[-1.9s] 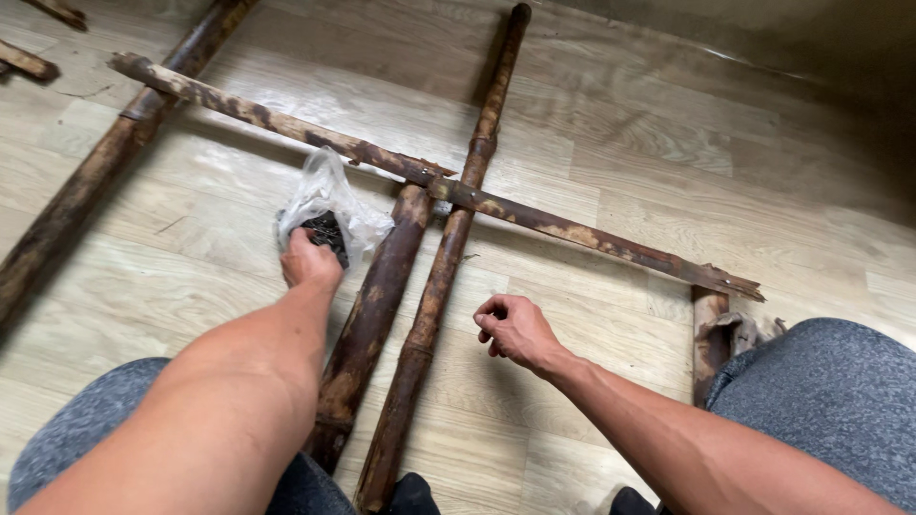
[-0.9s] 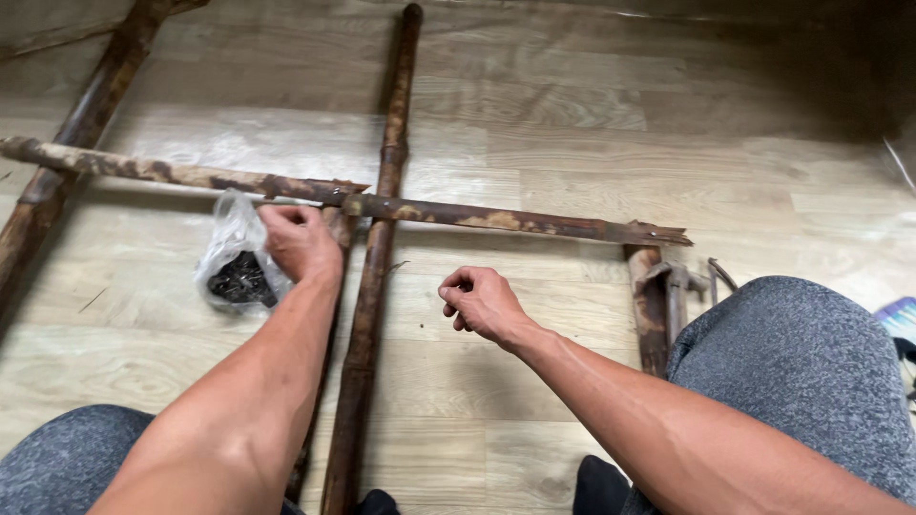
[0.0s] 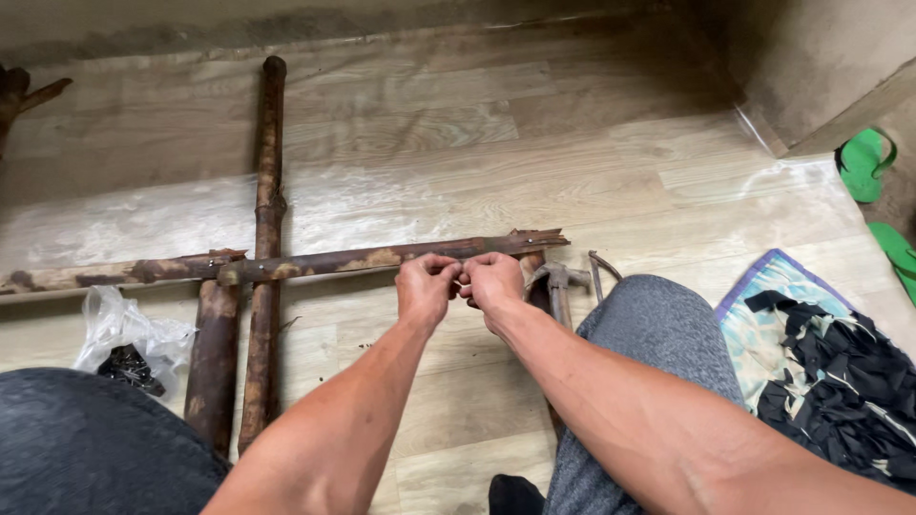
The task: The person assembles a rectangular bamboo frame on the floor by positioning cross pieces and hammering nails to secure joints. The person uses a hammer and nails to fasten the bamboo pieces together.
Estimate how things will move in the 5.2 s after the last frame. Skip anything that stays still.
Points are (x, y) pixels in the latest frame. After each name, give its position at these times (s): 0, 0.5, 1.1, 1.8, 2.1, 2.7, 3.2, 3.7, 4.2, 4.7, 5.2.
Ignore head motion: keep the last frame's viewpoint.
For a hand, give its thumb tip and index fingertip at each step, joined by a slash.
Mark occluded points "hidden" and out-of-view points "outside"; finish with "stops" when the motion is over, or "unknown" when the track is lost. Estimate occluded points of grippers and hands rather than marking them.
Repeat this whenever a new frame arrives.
claw hammer: (558, 298) (572, 272) (609, 297) (590, 277) (597, 280) (595, 272) (591, 268) (593, 239) (584, 235) (593, 226) (582, 246)
small nail: (458, 276) hidden hidden hidden (549, 257) stops
left hand: (455, 264)/(456, 265) (513, 243)/(503, 243) (526, 262)/(519, 261) (545, 248)/(545, 248) (548, 253)/(549, 256) (546, 252)/(548, 247) (547, 254)/(547, 249) (546, 255)/(544, 244) (548, 256)/(536, 228) stops
right hand: (469, 262)/(467, 266) (557, 270)/(585, 260) (602, 304)/(628, 303) (590, 277)/(591, 295) (594, 279)/(586, 296) (591, 277)/(585, 295) (587, 273)/(584, 298) (588, 250)/(589, 267) (582, 247)/(591, 250) (591, 234)/(592, 247) (579, 251)/(590, 253)

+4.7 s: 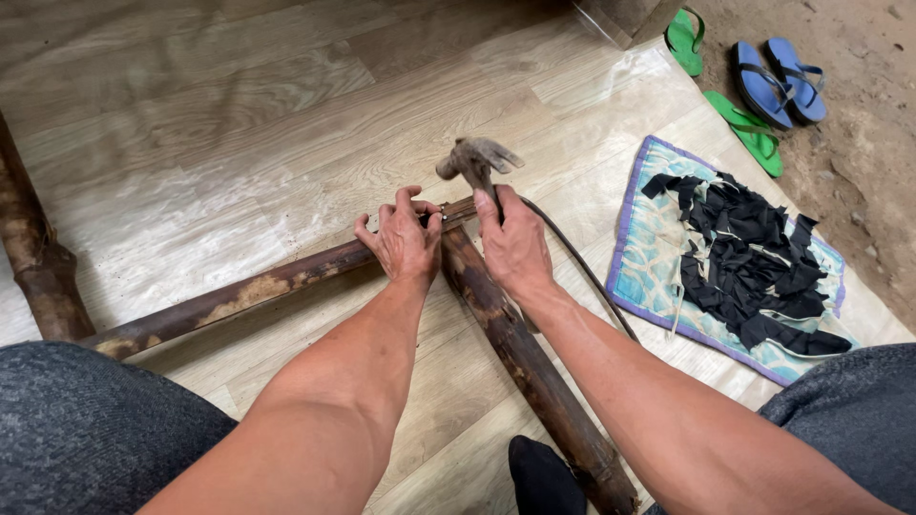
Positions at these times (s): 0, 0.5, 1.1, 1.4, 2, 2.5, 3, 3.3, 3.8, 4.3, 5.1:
claw hammer: (482, 183) (473, 207) (475, 204) (477, 210) (485, 201) (488, 199) (470, 206) (473, 203) (488, 207) (531, 228) (504, 239)
small nail: (442, 212) (446, 217) (447, 222) (445, 218) (452, 236) stops
left hand: (434, 221)/(418, 190) (435, 218)/(420, 188) (436, 217)/(421, 193) (434, 214)/(421, 192) (432, 222)/(421, 194) (433, 226)/(425, 205) (434, 227)/(424, 205) (435, 226)/(424, 204) (436, 233)/(423, 205) (435, 247)/(416, 225) (354, 226)/(352, 194)
right hand: (480, 191)/(482, 204) (470, 211)/(481, 210) (476, 212)/(485, 210) (473, 215)/(484, 212) (482, 214)/(489, 216) (483, 216)/(495, 219) (466, 215)/(481, 221) (470, 214)/(484, 219) (484, 214)/(493, 220) (526, 232)/(520, 248) (497, 256)/(517, 233)

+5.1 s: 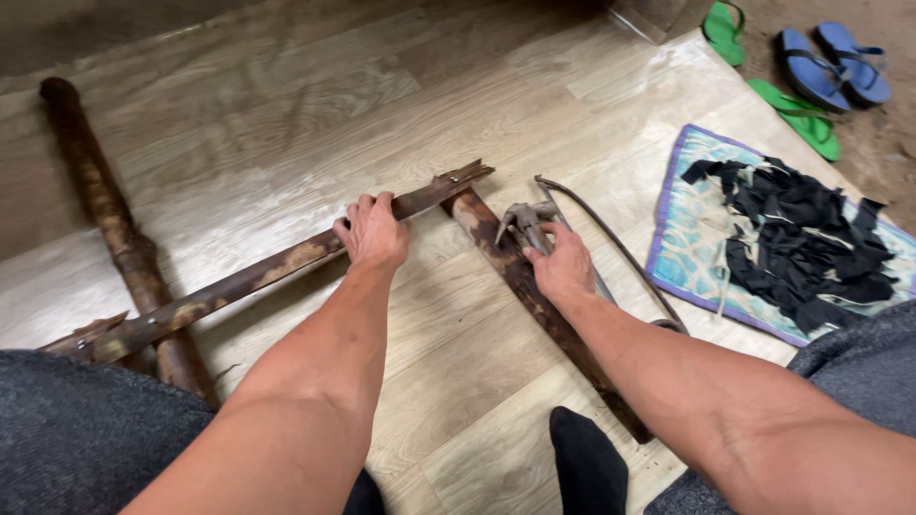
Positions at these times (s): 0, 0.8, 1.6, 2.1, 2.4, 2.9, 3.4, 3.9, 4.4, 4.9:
claw hammer: (535, 236) (501, 299) stops
left hand: (394, 229)/(392, 201) (393, 244)/(375, 203) (314, 368)/(283, 339) (213, 462)/(183, 434) (212, 506)/(171, 468) (193, 512)/(158, 477) (160, 499)/(124, 467) outside/(142, 514) outside outside
right hand: (528, 250)/(546, 228) (490, 243)/(514, 207) (494, 325)/(520, 301) (332, 369)/(351, 395) (269, 442)/(274, 433) (326, 411)/(331, 395) (325, 387)/(342, 394) (287, 432)/(287, 436) (294, 459)/(291, 456) (311, 464)/(311, 461)

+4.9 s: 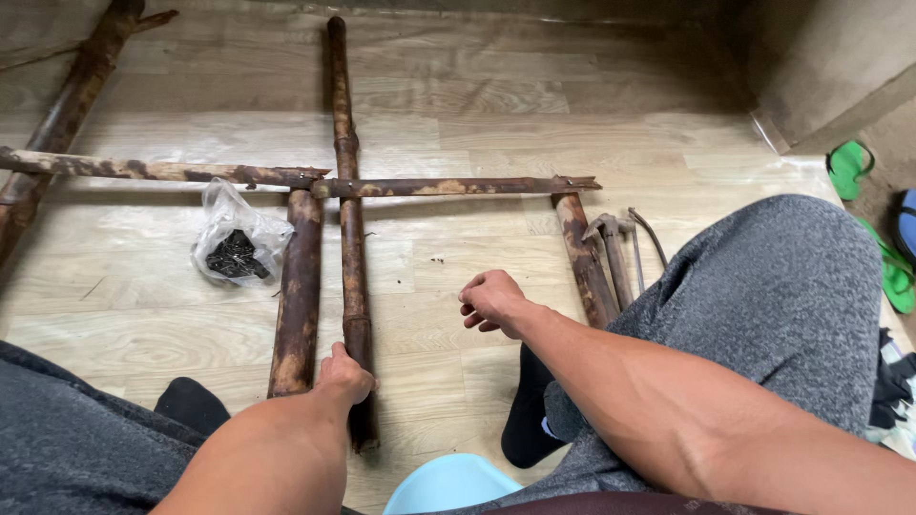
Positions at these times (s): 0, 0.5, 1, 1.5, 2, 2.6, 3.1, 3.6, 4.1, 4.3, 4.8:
metal hacksaw with black handle: (646, 246) (646, 246) (646, 246) (646, 246) (646, 246) (646, 246) (646, 246) (649, 266) (651, 269) (656, 256) (539, 218)
left hand: (359, 380)/(337, 398) (367, 364)/(341, 420) (361, 351)/(360, 332) (382, 316)/(378, 322) (401, 301)/(394, 307) (391, 228)/(379, 216) (445, 260)/(437, 255) (477, 269)/(462, 250) (478, 267)/(462, 250) (481, 266)/(468, 255) (474, 256)/(462, 267)
right hand: (465, 296)/(461, 299) (467, 287)/(464, 288) (465, 286)/(463, 287) (485, 269)/(483, 270) (490, 257)/(493, 264) (531, 184)/(537, 176) (591, 260)/(585, 269) (621, 307)/(621, 314) (638, 304)/(639, 313) (656, 274)/(656, 278) (550, 217)/(539, 220)

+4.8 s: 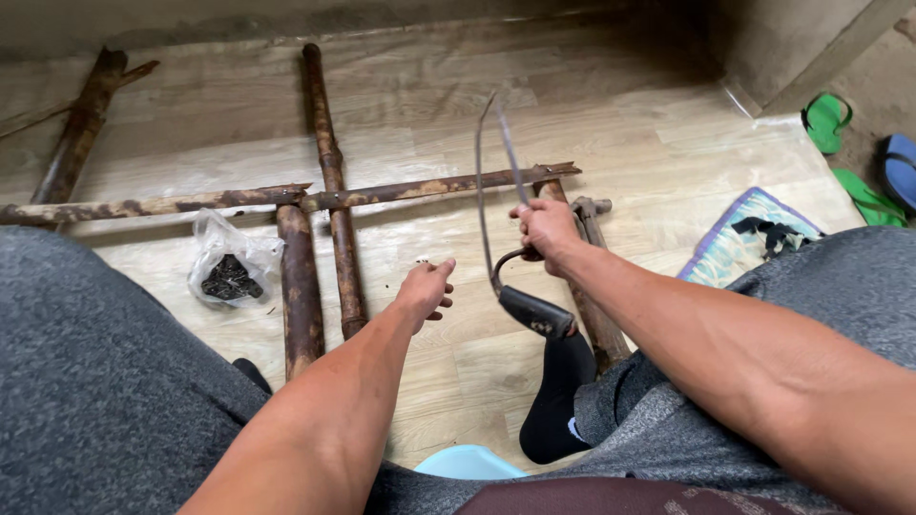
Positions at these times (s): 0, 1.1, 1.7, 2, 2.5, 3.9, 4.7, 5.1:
metal hacksaw with black handle: (504, 215) (422, 297) (486, 273) (574, 247) (614, 248) (588, 251) (547, 265) (537, 269)
left hand: (451, 261)/(444, 273) (440, 261)/(446, 265) (456, 268)/(456, 270) (448, 289)/(444, 291) (449, 288)/(447, 290) (458, 278)/(456, 285) (448, 281)/(445, 287) (445, 283)/(443, 291)
right hand: (522, 212)/(512, 216) (439, 336)/(445, 294) (493, 256)/(502, 276) (542, 242)/(542, 260) (570, 228)/(563, 253) (557, 226)/(556, 250) (518, 232)/(525, 254) (508, 237)/(516, 262)

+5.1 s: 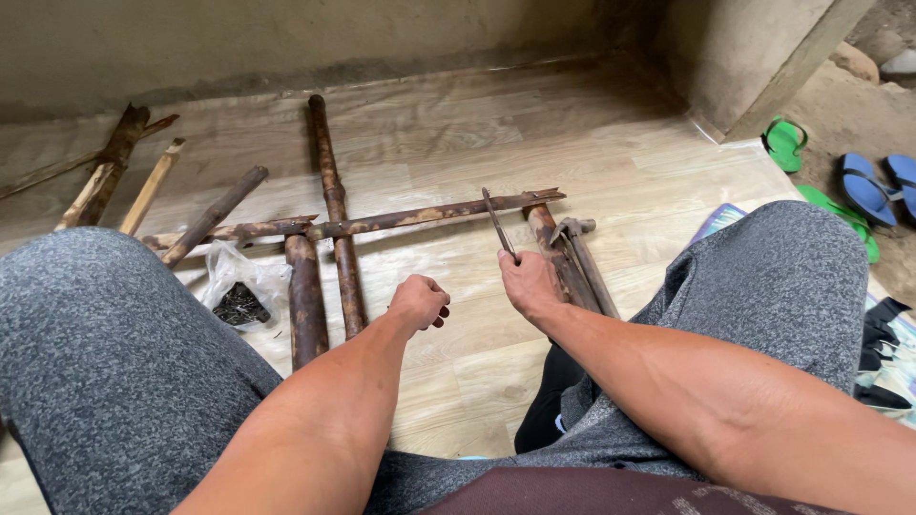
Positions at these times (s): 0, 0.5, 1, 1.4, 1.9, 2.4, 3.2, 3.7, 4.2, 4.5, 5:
metal hacksaw with black handle: (505, 243) (510, 249) (511, 248) (504, 247) (571, 219) (644, 277) (659, 244) stops
pale split bamboo slat: hidden hidden (198, 214) (198, 214) (198, 214) (198, 214) (198, 214) (198, 214) (198, 214) (198, 214) (224, 219)
left hand: (446, 296)/(445, 304) (450, 294)/(445, 302) (449, 295)/(445, 302) (445, 295)/(441, 301) (436, 295)/(431, 295) (481, 289)/(475, 286) (473, 295)/(468, 297) (385, 324)/(381, 324) (340, 275)/(339, 275) (316, 269)/(314, 270) (254, 299)/(220, 290)
right hand: (502, 252)/(510, 275) (502, 269)/(507, 280) (506, 271)/(506, 278) (498, 262)/(503, 284) (564, 229)/(564, 246) (621, 310)/(626, 314) (611, 299)/(637, 291) (478, 286)/(480, 286) (428, 281)/(433, 287) (415, 273)/(416, 276) (349, 342)/(387, 335)

